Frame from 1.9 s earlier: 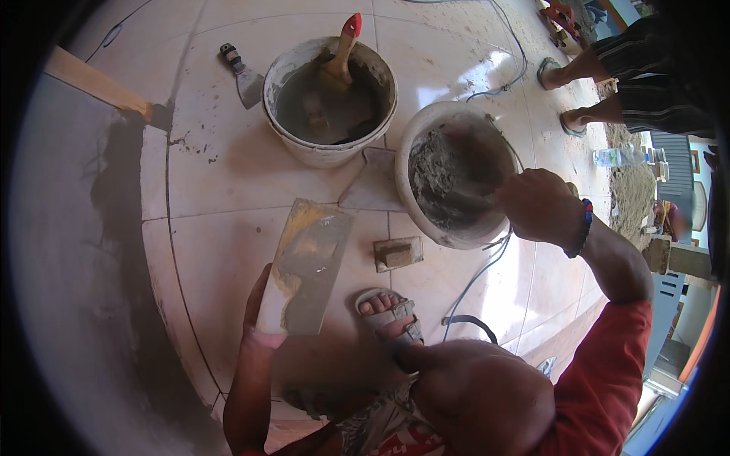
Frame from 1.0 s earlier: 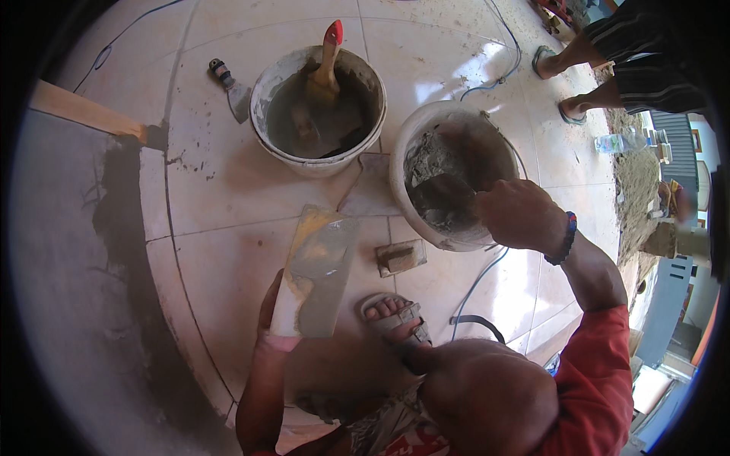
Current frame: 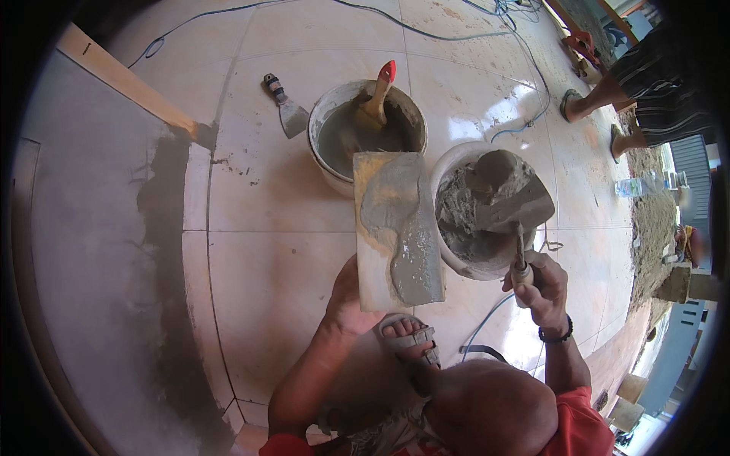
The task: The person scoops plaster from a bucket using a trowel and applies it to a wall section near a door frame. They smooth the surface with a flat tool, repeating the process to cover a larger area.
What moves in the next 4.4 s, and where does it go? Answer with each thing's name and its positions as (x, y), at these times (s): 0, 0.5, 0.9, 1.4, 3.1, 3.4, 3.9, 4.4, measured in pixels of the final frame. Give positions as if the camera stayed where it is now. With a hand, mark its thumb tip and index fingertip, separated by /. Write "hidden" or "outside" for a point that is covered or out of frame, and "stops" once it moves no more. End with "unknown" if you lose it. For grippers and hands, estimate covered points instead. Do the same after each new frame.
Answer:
rectangular plastering float: (396, 230) (378, 223) (370, 233) (356, 239) (373, 290) (378, 344) (356, 352) (248, 310)
round-bladed trowel with wooden handle: (513, 207) (432, 270) (453, 274) (470, 250) (497, 228) stops
left hand: (362, 277)/(389, 240) (339, 280)/(381, 243) (315, 280)/(366, 242) (301, 279)/(350, 241) (326, 308)/(356, 291) (343, 343)/(363, 336) (288, 366)/(309, 369) (313, 406)/(317, 397)
right hand: (516, 287)/(516, 261) (449, 281)/(455, 261) (459, 277)/(467, 259) (505, 307)/(482, 290) (405, 262)/(388, 263) (367, 302)/(371, 323) (355, 338)/(337, 338) (250, 298)/(238, 297)

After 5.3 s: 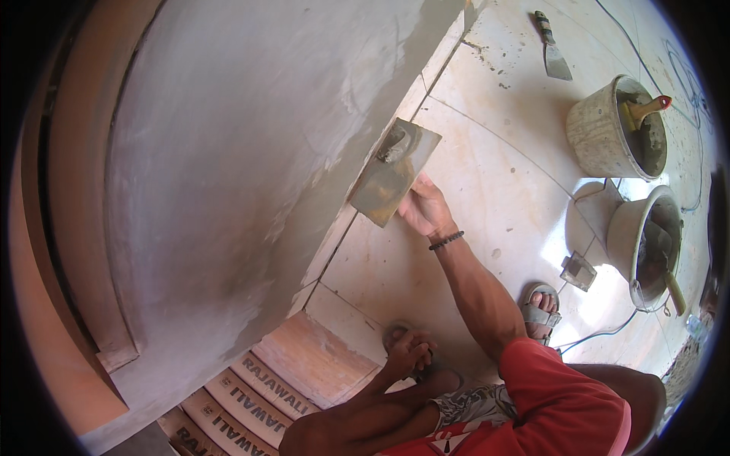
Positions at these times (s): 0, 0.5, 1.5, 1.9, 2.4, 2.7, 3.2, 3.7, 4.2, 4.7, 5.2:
rectangular plastering float: (395, 171) (383, 166) (390, 155) (366, 185) (378, 187) (352, 175) (386, 180) (295, 220) (403, 153) (359, 145) (397, 135)
right hand: (411, 174)/(396, 156) (393, 167)/(391, 152) (404, 153)/(398, 139) (392, 204)/(389, 154) (393, 186)/(387, 167) (356, 181)/(364, 165) (401, 178)/(395, 164) (318, 246)/(328, 196) (423, 151)/(412, 136) (368, 159)/(378, 131) (402, 141)/(401, 123)

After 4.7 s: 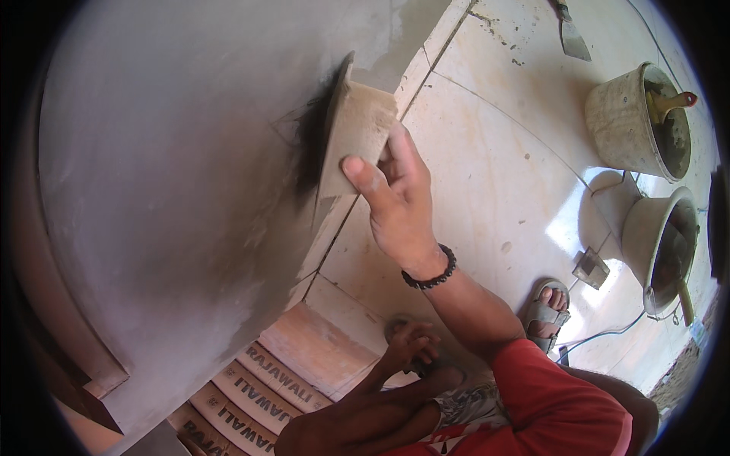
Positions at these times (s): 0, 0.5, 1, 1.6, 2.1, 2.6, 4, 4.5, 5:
rectangular plastering float: (351, 132) (398, 117) (283, 303) (364, 196) (299, 222) (355, 179) (331, 154) (391, 128) (407, 158)
right hand: (362, 149)/(374, 114) (404, 124)/(403, 103) (319, 302)/(304, 255) (383, 199)/(375, 173) (313, 240)/(326, 196) (358, 189)/(363, 159) (344, 171)/(355, 134) (395, 137)/(394, 116) (425, 171)/(408, 133)

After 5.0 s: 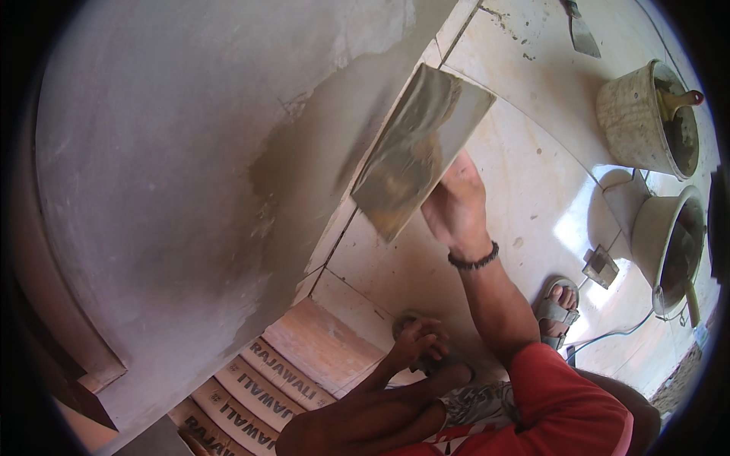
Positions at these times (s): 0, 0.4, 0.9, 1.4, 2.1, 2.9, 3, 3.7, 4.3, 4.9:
rectangular plastering float: (420, 148) (428, 97) (427, 86) (406, 69) (384, 78) (452, 58) (452, 57) (470, 58) (344, 116) (473, 37)
right hand: (439, 161)/(421, 123) (451, 95)/(436, 78) (448, 85)/(434, 72) (410, 72)/(414, 61) (390, 97)/(400, 59) (477, 56)/(458, 44) (477, 54)/(458, 43) (492, 56)/(479, 49) (391, 139)/(401, 71) (496, 36)/(477, 25)

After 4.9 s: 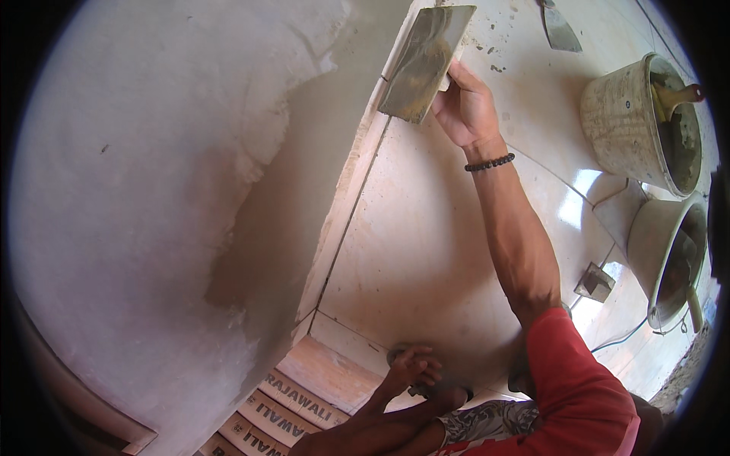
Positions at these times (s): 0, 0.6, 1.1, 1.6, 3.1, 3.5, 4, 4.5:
rectangular plastering float: (425, 63) (439, 45) (226, 169) (350, 80) (403, 348) (439, 348) (419, 352) (429, 346)
broom with green head and white handle: hidden hidden hidden hidden (414, 439) (400, 431) (343, 450) hidden
left hand: (424, 363)/(429, 351) (423, 362)/(429, 351) (424, 362)/(428, 349) (428, 353)/(431, 340) (446, 407)/(445, 403) (388, 393)/(383, 390) outside unknown
right hand: (452, 56)/(429, 45) (457, 45)/(445, 28) (290, 190)/(309, 100) (356, 86)/(361, 54) (405, 374)/(410, 327) (430, 366)/(430, 320) (418, 367)/(403, 327) (432, 357)/(407, 324)

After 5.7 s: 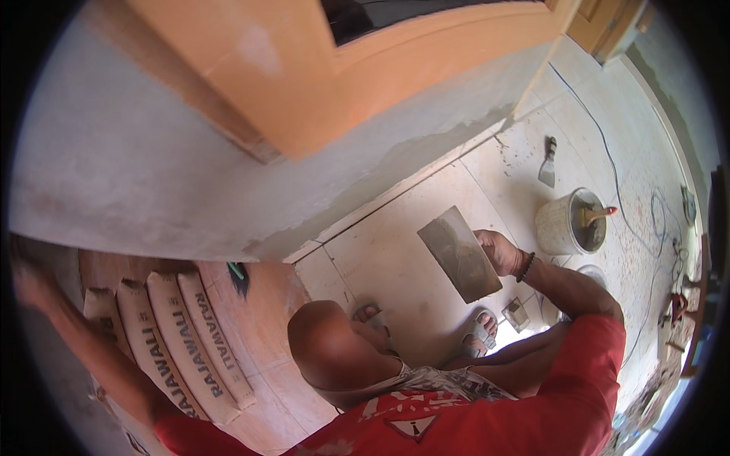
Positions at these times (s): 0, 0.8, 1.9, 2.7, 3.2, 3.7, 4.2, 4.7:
rectangular plastering float: (459, 254) (516, 233) (542, 246) (514, 229) (524, 242) (524, 241) (521, 226) (505, 224)
round-bladed trowel with wooden handle: hidden (591, 327) (591, 327) (591, 327) (583, 324) (598, 317) (589, 261) (540, 262)
broom with green head and white handle: (237, 275) hidden (257, 274) stops
left hand: (41, 226)/(44, 212) (494, 253)/(493, 255) (532, 243)/(539, 247) (501, 242)/(509, 232) (516, 254)/(520, 247) (520, 246)/(523, 245) (519, 234)/(523, 222) (505, 250)/(512, 230)
right hand: (475, 247)/(456, 248) (529, 233)/(517, 221) (551, 247)/(534, 229) (540, 293)/(536, 284) (588, 340)/(589, 338) (589, 342)/(590, 342) (575, 302)/(573, 291) (527, 290)/(544, 271)

